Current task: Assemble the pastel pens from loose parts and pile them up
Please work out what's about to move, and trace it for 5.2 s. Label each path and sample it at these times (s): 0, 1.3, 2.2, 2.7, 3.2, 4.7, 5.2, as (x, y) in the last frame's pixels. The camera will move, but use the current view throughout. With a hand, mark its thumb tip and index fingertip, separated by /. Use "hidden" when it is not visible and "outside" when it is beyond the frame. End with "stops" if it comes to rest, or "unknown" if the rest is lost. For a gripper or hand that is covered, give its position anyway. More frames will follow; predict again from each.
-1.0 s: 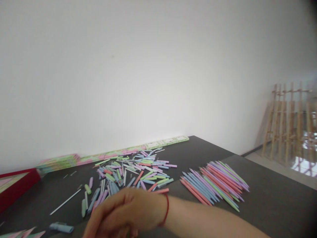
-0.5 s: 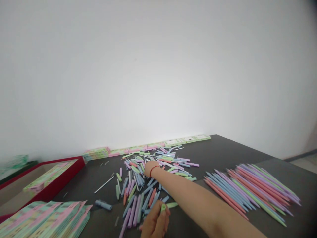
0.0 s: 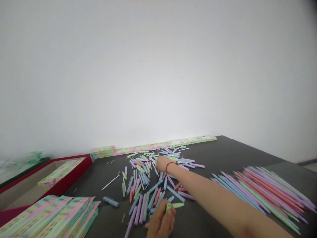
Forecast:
green pen barrel: (168, 208) hidden (174, 234) (172, 234) (173, 232) (166, 216) hidden
white pen refill: hidden hidden (181, 220) (180, 219) (181, 216) (169, 201) (177, 211)
green pen tip section: (178, 205) (178, 205) (178, 205) (178, 205) (178, 205) (177, 203) (210, 194)
left hand: (171, 207)/(175, 216) (178, 220)/(181, 221) (180, 223)/(184, 236) (179, 223)/outside (180, 221)/(179, 235) (170, 203)/(168, 218) unknown
right hand: (154, 169)/(154, 165) (181, 214)/(185, 221) (185, 215)/(185, 215) (185, 193)/(183, 195) (190, 193)/(182, 190) (180, 207)/(179, 206) (210, 190)/(202, 193)

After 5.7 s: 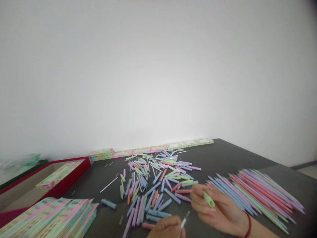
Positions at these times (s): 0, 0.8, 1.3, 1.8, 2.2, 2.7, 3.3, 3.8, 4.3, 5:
green pen barrel: hidden (167, 223) (166, 221) (166, 222) (167, 223) (167, 225) (168, 225) (169, 226) (175, 221) (171, 220)
white pen refill: (184, 222) (172, 207) (170, 205) (170, 206) (171, 207) (172, 207) (173, 208) hidden hidden hidden
green pen tip section: (208, 199) (184, 204) (178, 179) hidden hidden hidden hidden hidden hidden hidden
green pen tip section: hidden hidden hidden hidden (175, 171) (191, 169) (185, 188) (177, 200) (181, 210) (176, 213)
left hand: (184, 225)/outside (173, 212)/(173, 223) (171, 208)/(172, 219) (170, 209)/(172, 220) (171, 210)/(172, 221) (172, 211)/(174, 221) (173, 212)/(174, 222) (175, 215)/(176, 224) (175, 223)/(174, 223) unknown
right hand: (208, 193)/(204, 198) (184, 202)/(182, 207) (178, 178)/(179, 184) (169, 176)/(168, 174) (173, 170)/(177, 177) (191, 169)/(192, 172) (182, 187)/(182, 192) (176, 203)/(178, 205) (178, 220)/(180, 219) (178, 218)/(177, 211)

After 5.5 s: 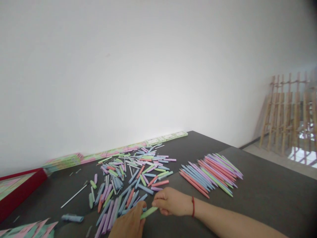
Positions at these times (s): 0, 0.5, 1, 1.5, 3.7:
green pen barrel: (143, 216) (144, 217) (149, 220) (141, 204) (195, 177)
green pen tip section: (152, 210) (152, 212) (156, 217) (161, 203) hidden
left hand: (138, 219)/(147, 212) (143, 220)/(147, 220) (145, 222)/(149, 225) (132, 194)/(140, 196) outside
right hand: (153, 208)/(155, 213) (155, 211)/(157, 214) (155, 214)/(158, 226) (163, 210)/(165, 216) (142, 182)/(142, 177)

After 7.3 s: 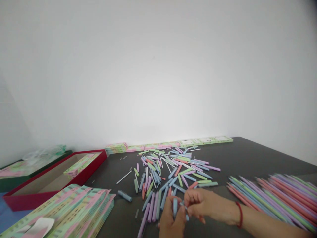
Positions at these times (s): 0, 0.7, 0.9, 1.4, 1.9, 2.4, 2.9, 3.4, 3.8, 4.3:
blue pen barrel: (175, 208) (180, 212) (180, 212) (174, 207) (177, 210) (177, 210) (177, 209) (176, 208) (173, 204) (172, 206)
small blue pen clicker: (183, 204) hidden hidden hidden (191, 199) (191, 208) (191, 211) (187, 216) (189, 216) (189, 207)
left hand: (183, 205)/(181, 206) (188, 213)/(188, 219) (190, 214)/(187, 218) (186, 204)/(185, 213) (190, 210)/(189, 220) (190, 209)/(187, 217) (189, 210)/(184, 217) (187, 205)/(183, 214) (183, 201)/(184, 214) (186, 208)/(182, 212)
right hand: (187, 213)/(187, 210) (146, 173)/(146, 169) (145, 173)/(144, 169) (188, 195)/(188, 198) (190, 201)/(193, 208) (191, 202)/(195, 208) (191, 204)/(193, 210) (186, 216)/(190, 218) (190, 204)/(189, 210) (193, 201)/(194, 205)

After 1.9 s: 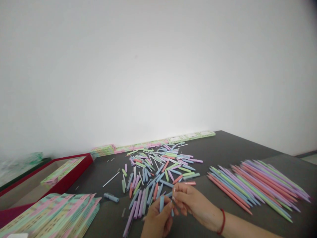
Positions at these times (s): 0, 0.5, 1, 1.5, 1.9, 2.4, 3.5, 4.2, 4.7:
blue pen barrel: (161, 204) (162, 204) (162, 203) (161, 203) (158, 199) (158, 201) (160, 203) (169, 219) (174, 219)
small blue pen clicker: (173, 192) (174, 200) (174, 203) (171, 208) (172, 208) (172, 200) (172, 200) hidden hidden
left hand: (173, 202)/(173, 211) (173, 202)/(171, 209) (172, 202)/(169, 209) (170, 198)/(168, 207) (166, 195)/(169, 206) (170, 201)/(167, 205) (173, 203)/(168, 206) (173, 202)/(176, 207) (178, 213)/(182, 220)
right hand: (172, 194)/(176, 200) (173, 195)/(177, 200) (173, 196)/(176, 201) (169, 208)/(173, 209) (173, 197)/(173, 202) (175, 193)/(177, 197) (174, 197)/(176, 201) (180, 200)/(178, 203) (180, 204)/(179, 215)

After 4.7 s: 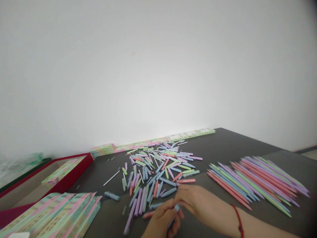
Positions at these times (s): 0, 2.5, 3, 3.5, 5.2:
blue pen barrel: (173, 216) hidden hidden (169, 212) (163, 198)
white pen refill: hidden hidden hidden (176, 203) (164, 191)
right hand: (180, 201)/(179, 212) (163, 181)/(162, 183) (152, 179)/(151, 180) (155, 173)/(154, 175) (184, 163)/(185, 160)

